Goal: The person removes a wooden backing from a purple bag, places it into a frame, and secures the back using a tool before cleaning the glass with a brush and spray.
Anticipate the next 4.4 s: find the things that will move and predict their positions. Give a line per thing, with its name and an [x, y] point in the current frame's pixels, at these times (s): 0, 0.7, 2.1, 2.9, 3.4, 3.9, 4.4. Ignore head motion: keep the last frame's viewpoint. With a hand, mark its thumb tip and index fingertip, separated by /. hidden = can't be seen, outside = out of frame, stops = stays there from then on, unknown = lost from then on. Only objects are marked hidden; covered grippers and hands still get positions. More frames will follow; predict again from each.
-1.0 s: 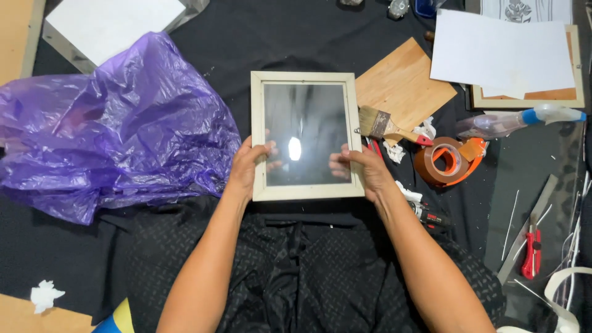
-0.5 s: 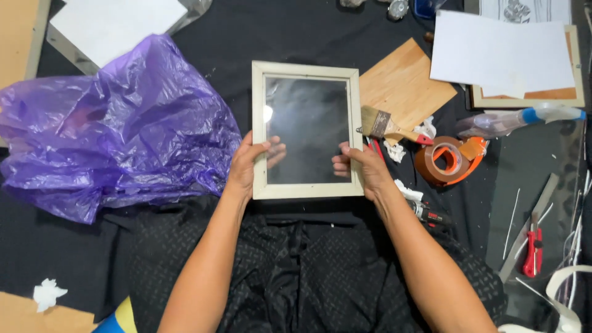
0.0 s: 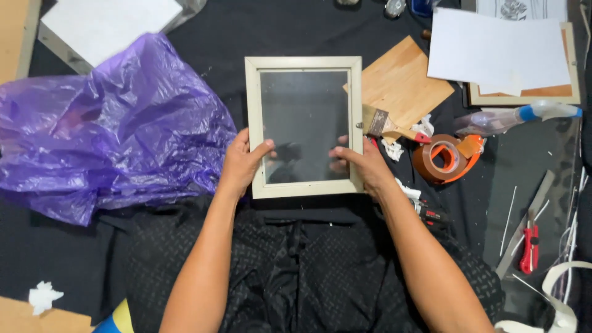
cream picture frame with glass: [304, 127] [311, 122] [291, 133] [293, 125] [296, 140] [300, 138] [299, 143]
crumpled white tissue: [408, 191] [408, 191] [361, 163] [262, 163] [330, 139] [284, 154] [304, 160]
left hand: [273, 141]/[263, 125] [277, 141]/[267, 125] [254, 152]/[238, 129] [251, 148]/[246, 139] [262, 162]/[250, 158] [267, 160]/[255, 153] [268, 162]/[256, 157]
right hand: [337, 148]/[341, 143] [341, 141]/[343, 141] [365, 161]/[368, 152] [273, 163]/[268, 168] [318, 149]/[317, 148] [296, 151]/[297, 155] [299, 106]/[298, 108]

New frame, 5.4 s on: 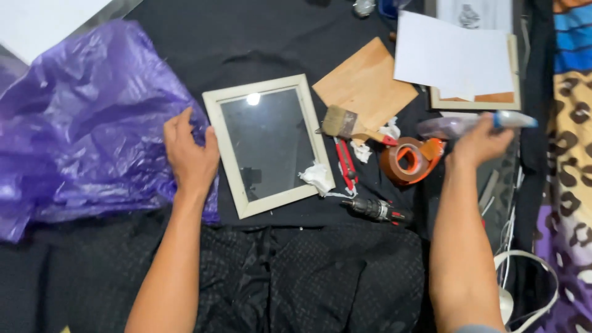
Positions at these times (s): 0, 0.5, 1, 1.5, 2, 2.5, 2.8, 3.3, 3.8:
clear spray bottle with blue nozzle: [474, 125] [491, 124] [485, 123] [475, 102] [434, 169] [349, 189] [367, 167] [518, 165] [500, 197]
orange dispenser with brown tape: [410, 160] [410, 160] [410, 160] [426, 159] [426, 162] stops
left hand: [206, 130]/[188, 108] [208, 129]/[184, 110] [403, 190]/[397, 146] [417, 193]/[442, 164] [377, 236]/[362, 232] [211, 148]/[199, 134] [212, 140]/[196, 119] [211, 131]/[196, 112] [214, 134]/[199, 116]
right hand: [489, 113]/[495, 116] [547, 115]/[542, 114] [523, 113]/[547, 130] [532, 113]/[508, 122] [459, 123]/[446, 127] [313, 162]/[319, 173] [350, 132]/[350, 137] [570, 146]/[573, 155] [515, 183]/[536, 192]

